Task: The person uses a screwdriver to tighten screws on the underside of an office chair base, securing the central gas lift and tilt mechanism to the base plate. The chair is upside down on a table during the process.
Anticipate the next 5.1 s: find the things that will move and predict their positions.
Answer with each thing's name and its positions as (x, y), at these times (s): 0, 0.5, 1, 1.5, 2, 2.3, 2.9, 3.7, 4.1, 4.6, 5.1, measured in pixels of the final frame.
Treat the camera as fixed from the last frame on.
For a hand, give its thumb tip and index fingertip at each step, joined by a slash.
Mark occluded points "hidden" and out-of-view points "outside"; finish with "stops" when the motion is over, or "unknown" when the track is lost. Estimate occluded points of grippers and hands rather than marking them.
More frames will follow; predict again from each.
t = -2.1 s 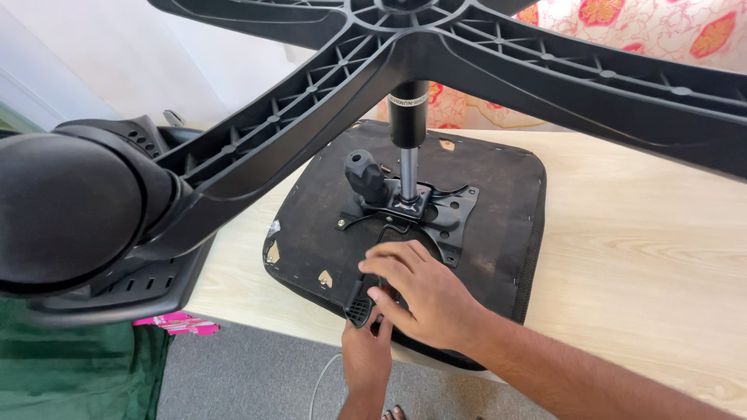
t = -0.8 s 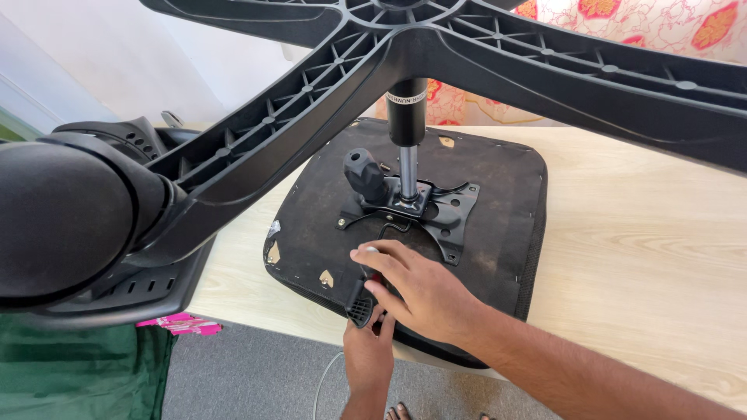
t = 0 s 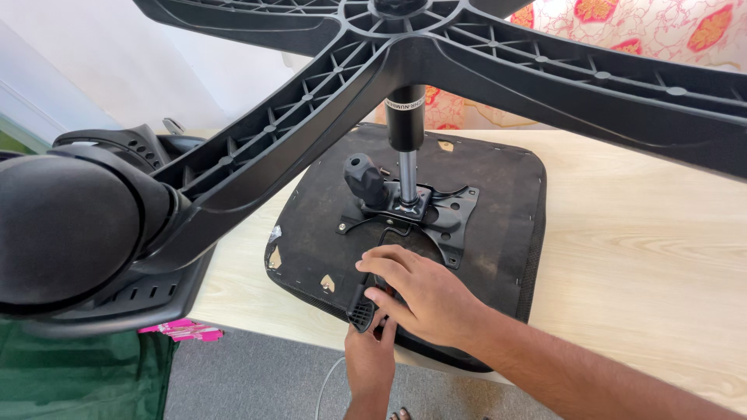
right hand: (370, 295)/(358, 263) (389, 296)/(364, 259) (371, 295)/(360, 260) (389, 299)/(364, 258) (373, 298)/(362, 256) (370, 305)/(360, 263) (378, 296)/(362, 258) (382, 298)/(358, 256) (386, 302)/(362, 263) (377, 295)/(357, 263) (368, 289)/(356, 254)

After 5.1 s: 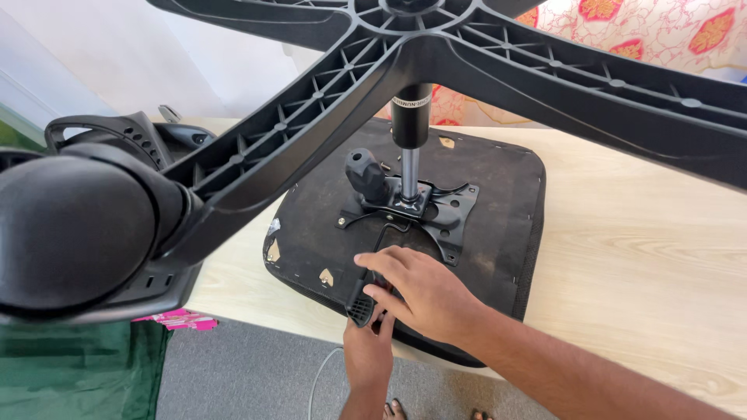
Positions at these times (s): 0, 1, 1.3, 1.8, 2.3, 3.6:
black and red screwdriver: (381, 280) (372, 275) (365, 267) (382, 283) stops
right hand: (369, 290)/(356, 255) (364, 292)/(355, 251) (364, 285)/(351, 239) (365, 296)/(358, 261) (378, 300)/(362, 259) (368, 301)/(368, 265)

